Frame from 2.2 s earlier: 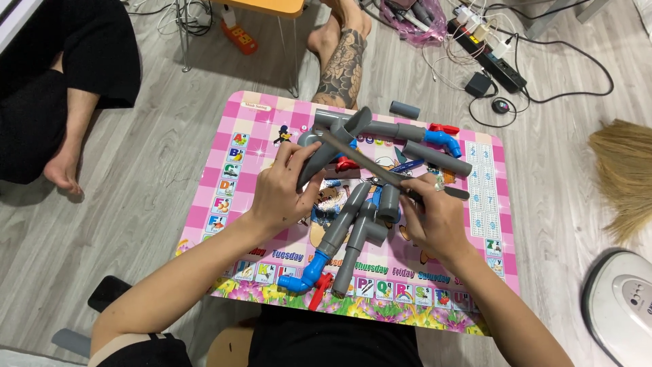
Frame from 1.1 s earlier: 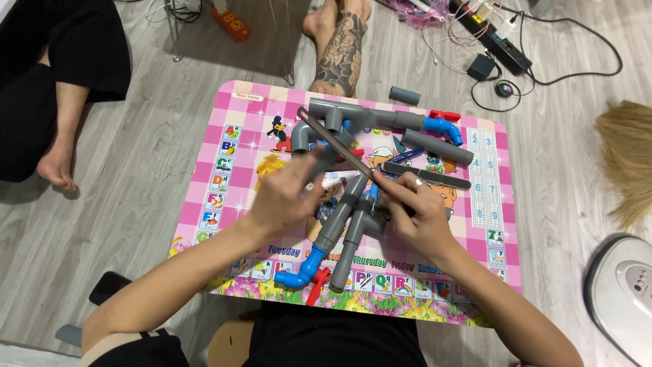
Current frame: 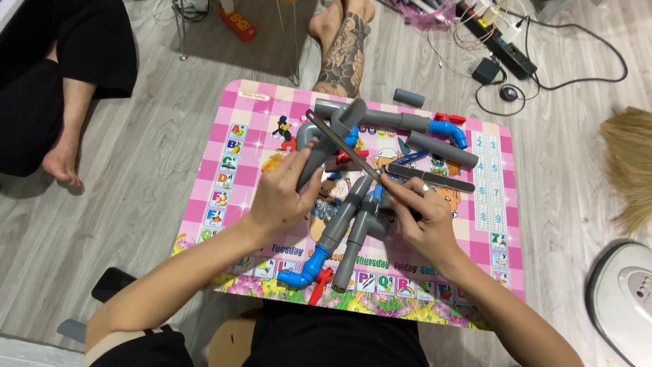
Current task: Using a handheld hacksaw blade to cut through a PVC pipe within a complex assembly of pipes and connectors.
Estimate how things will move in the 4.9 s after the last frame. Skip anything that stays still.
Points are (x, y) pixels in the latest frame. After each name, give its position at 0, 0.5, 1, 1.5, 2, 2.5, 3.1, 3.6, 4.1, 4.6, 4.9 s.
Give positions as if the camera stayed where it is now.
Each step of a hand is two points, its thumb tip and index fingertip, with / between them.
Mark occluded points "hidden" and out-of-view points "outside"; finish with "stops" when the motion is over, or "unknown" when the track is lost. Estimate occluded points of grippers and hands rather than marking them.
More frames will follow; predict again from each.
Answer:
hacksaw blade with black handle: (362, 163) (362, 165) (362, 163) (360, 159) (362, 161) (355, 165) (363, 161) (365, 169) (365, 172) (367, 172) (367, 184)
gray PVC pipe with slanted end: (331, 141) (333, 142) (339, 153) (366, 177) (345, 150) (365, 179) (346, 154) (346, 161) (349, 166) (349, 166) (345, 157)
left hand: (321, 168)/(317, 155) (323, 170)/(320, 154) (329, 177)/(324, 161) (351, 199)/(347, 180) (335, 178)/(332, 151) (350, 203)/(349, 184) (335, 182)/(337, 156) (337, 183)/(335, 164) (338, 189)/(337, 168) (338, 189)/(337, 168) (334, 182)/(329, 153)
right hand: (389, 197)/(379, 179) (391, 199)/(381, 181) (392, 197)/(383, 182) (389, 198)/(381, 180) (390, 198)/(382, 182) (383, 200)/(373, 184) (392, 189)/(381, 173) (391, 200)/(380, 184) (401, 192)/(394, 184) (386, 201)/(382, 186) (389, 203)/(378, 187)

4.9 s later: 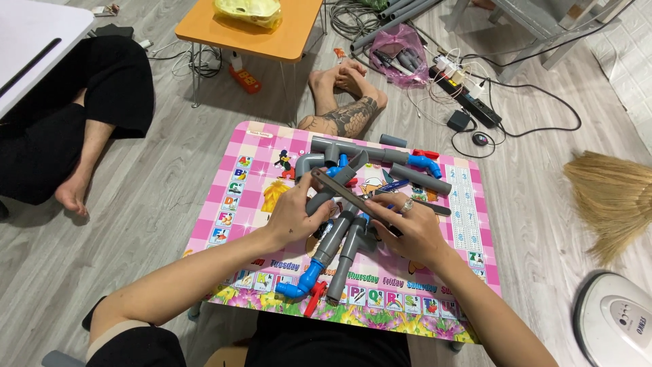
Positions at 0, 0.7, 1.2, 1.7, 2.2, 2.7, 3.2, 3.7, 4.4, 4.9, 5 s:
hacksaw blade with black handle: (357, 202) (361, 194) (360, 194) (361, 193) (362, 192) (361, 194) (358, 196) (354, 191) stops
gray PVC pipe with slanted end: (337, 181) (333, 177) (333, 177) (332, 175) (321, 167) (334, 173) (337, 178) (321, 170) (328, 166) stops
left hand: (328, 203)/(324, 178) (323, 197)/(313, 156) (325, 199)/(322, 157) (324, 196)/(322, 155) (317, 188)/(316, 151) (323, 199)/(336, 170) (327, 204)/(341, 174) (317, 193)/(327, 163) (320, 192)/(324, 156) (317, 193)/(327, 162) (314, 192)/(328, 163)

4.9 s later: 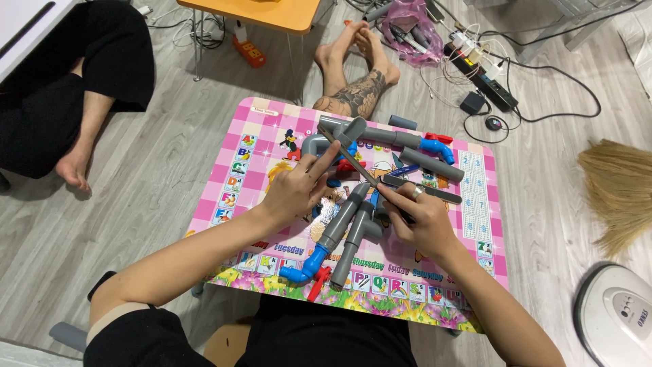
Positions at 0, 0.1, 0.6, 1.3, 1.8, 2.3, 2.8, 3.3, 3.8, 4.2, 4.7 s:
gray PVC pipe with slanted end: (336, 147) (337, 149) (349, 167) (333, 149) (340, 165) (351, 171) (363, 189) (342, 158) (361, 190) (366, 184) (368, 194)
left hand: (326, 176)/(339, 144) (324, 175)/(339, 146) (336, 188)/(316, 139) (325, 168)/(323, 152) (336, 180)/(335, 165) (341, 190)/(341, 169) (352, 206)/(352, 188) (336, 177)/(334, 160) (349, 205)/(350, 191) (352, 201)/(354, 188) (356, 211)/(356, 194)

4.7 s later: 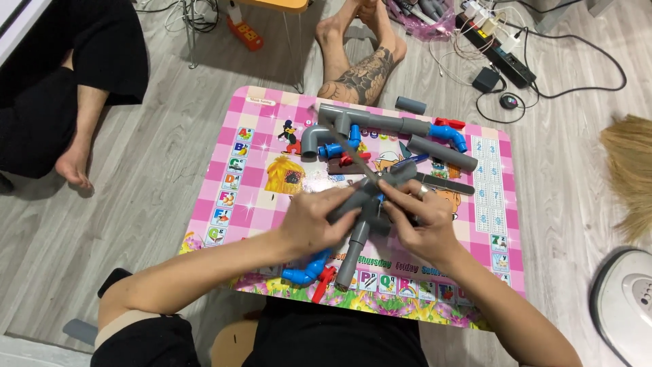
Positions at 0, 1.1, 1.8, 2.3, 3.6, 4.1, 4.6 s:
gray PVC pipe with slanted end: (371, 191) (351, 162) (351, 162) (352, 157) (349, 155) (337, 154) (335, 150)
left hand: (359, 210)/(358, 191) (346, 185)/(340, 163) (345, 184)/(339, 164) (343, 182)/(338, 158) (338, 177)/(332, 159) (330, 174)/(328, 135) (329, 173)/(334, 138)

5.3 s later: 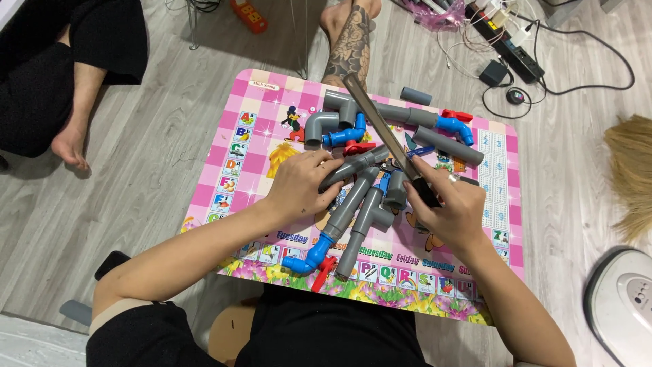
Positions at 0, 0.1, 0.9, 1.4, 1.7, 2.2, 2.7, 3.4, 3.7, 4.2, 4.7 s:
hacksaw blade with black handle: (391, 143) (387, 149) (372, 190) (362, 197) (381, 187) (403, 169) (412, 160) (406, 166) (411, 158) (414, 153) (413, 152)
left hand: (341, 184)/(342, 164) (344, 184)/(345, 165) (365, 192)/(371, 180) (358, 189)/(360, 192) (352, 174)/(349, 177) (328, 147)/(328, 154) (336, 155)/(325, 156) (334, 161)/(329, 162) (333, 159)/(329, 161) (166, 112)/(158, 117) (124, 203)/(114, 205)
right hand: (410, 180)/(413, 154) (407, 183)/(407, 160) (390, 196)/(387, 192) (387, 208)/(371, 198) (406, 194)/(393, 187) (438, 179)/(423, 175) (443, 172)/(435, 171) (437, 176)/(422, 173) (443, 172)/(429, 168) (437, 170)/(433, 161) (434, 168)/(429, 159)

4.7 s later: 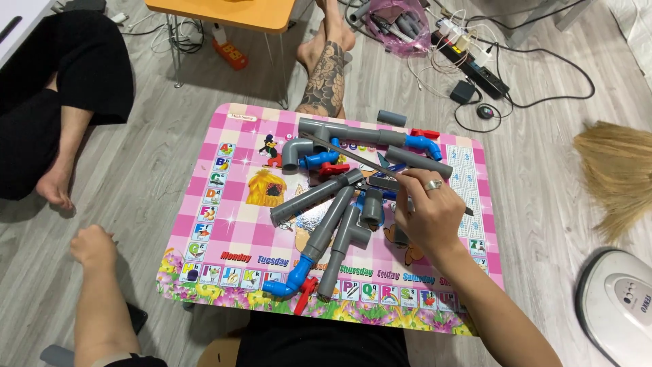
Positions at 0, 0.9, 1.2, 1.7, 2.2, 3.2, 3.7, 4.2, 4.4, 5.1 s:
hacksaw blade with black handle: (384, 170) (385, 172) (389, 174) (390, 176) (406, 163) (375, 173) (338, 181) (339, 182) (338, 180) (334, 172)
gray PVC pipe with slanted end: (316, 196) (316, 196) (316, 196) (316, 196) (316, 196) (309, 164) (300, 160) (300, 160) (296, 162) (308, 169)
left hand: (109, 236)/(99, 239) (113, 252)/(101, 253) (116, 223)/(104, 228) (126, 177)/(122, 181) (189, 93)/(182, 105) (310, 181)/(310, 150) (307, 177)/(311, 148) (305, 175)/(314, 151) (309, 176)/(315, 148) (309, 177)/(322, 154)
right hand: (405, 184)/(399, 176) (404, 185)/(400, 174) (406, 185)/(402, 176) (405, 188)/(402, 178) (424, 180)/(422, 171) (398, 186)/(394, 179) (365, 207)/(352, 191) (355, 212)/(346, 194) (354, 214)/(347, 190) (365, 208)/(350, 188)

